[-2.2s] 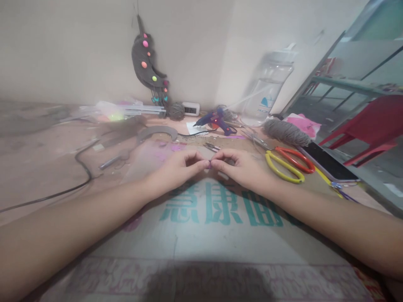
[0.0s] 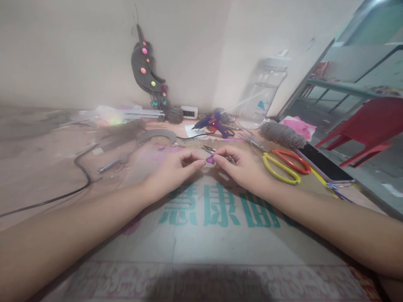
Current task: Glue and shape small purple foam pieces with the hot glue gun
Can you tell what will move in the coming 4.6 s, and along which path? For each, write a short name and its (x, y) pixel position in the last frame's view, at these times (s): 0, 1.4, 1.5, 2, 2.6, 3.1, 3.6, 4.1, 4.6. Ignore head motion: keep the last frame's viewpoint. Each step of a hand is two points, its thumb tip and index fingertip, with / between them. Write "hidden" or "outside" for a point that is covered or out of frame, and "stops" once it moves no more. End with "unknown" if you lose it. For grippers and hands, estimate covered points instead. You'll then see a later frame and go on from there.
left hand: (206, 161)/(203, 168) (205, 164)/(203, 170) (205, 164)/(203, 170) (205, 164)/(203, 171) (199, 159)/(206, 160) (202, 156)/(202, 166) (205, 162)/(206, 168) (204, 161)/(204, 166) (203, 160)/(203, 165)

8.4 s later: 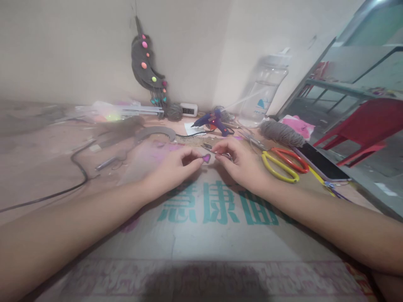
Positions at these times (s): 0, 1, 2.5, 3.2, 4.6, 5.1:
left hand: (204, 160)/(204, 164) (205, 160)/(205, 165) (204, 164)/(205, 166) (207, 155)/(207, 158) (207, 160)/(207, 164) (202, 152)/(198, 160)
right hand: (219, 155)/(215, 153) (213, 156)/(217, 164) (207, 162)/(214, 174) (208, 160)/(211, 171) (210, 161)/(212, 163) (207, 169)/(206, 162)

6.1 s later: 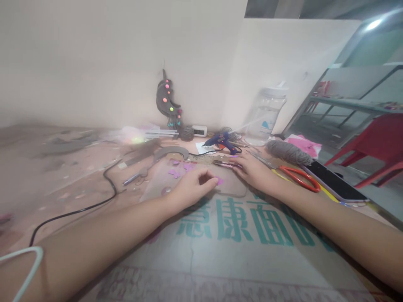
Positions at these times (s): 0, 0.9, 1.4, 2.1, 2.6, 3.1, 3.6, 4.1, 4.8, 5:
small purple foam piece: (219, 180) (223, 192) (223, 191) (221, 187) (217, 180) (215, 173) (212, 172) stops
blue hot glue gun: (221, 139) (221, 139) (221, 139) (221, 139) (219, 141) (242, 131) (256, 177) (252, 177) (250, 179) (249, 180)
left hand: (219, 180)/(215, 185) (219, 191)/(217, 192) (220, 190)/(218, 192) (219, 185)/(216, 188) (217, 177)/(212, 183) (213, 171)/(210, 178) (211, 170)/(208, 176) stops
right hand: (233, 166)/(225, 161) (177, 166)/(170, 162) (181, 155)/(178, 158) (227, 146)/(222, 147) (219, 150)/(222, 146) (232, 140)/(232, 147) (243, 184)/(244, 183) (240, 184)/(245, 185) unknown

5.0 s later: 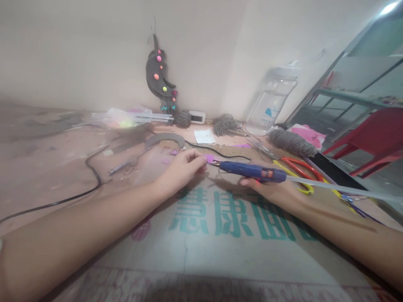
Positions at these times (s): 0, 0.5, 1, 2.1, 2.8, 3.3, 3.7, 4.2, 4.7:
blue hot glue gun: (251, 171) (251, 171) (251, 172) (252, 169) (253, 168) (253, 167) (253, 168) (271, 128) (219, 127)
right hand: (237, 178)/(245, 180) (237, 179)/(245, 180) (238, 179)/(246, 180) (239, 176)/(240, 174) (241, 174)/(240, 173) (240, 174)/(240, 173) (240, 173)/(239, 171) (261, 132)/(249, 147) (220, 132)/(221, 134)

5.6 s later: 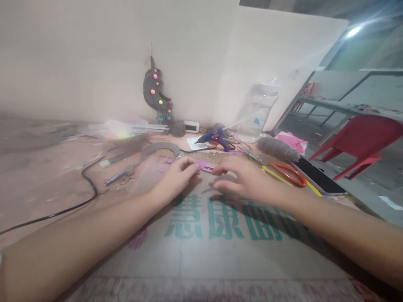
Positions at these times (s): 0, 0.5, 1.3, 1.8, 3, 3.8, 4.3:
small purple foam piece: (202, 165) (204, 168) (208, 174) (209, 176) (210, 179) (212, 182) (214, 175)
left hand: (201, 166)/(197, 172) (203, 169)/(199, 175) (207, 175)/(203, 180) (207, 177)/(205, 182) (208, 180)/(205, 184) (211, 181)/(208, 186) (211, 186)/(210, 182)
right hand: (214, 182)/(214, 174) (226, 176)/(222, 179) (219, 177)/(217, 182) (218, 180)/(214, 184) (212, 179)/(207, 179) (211, 178)/(215, 185) (215, 174)/(220, 181)

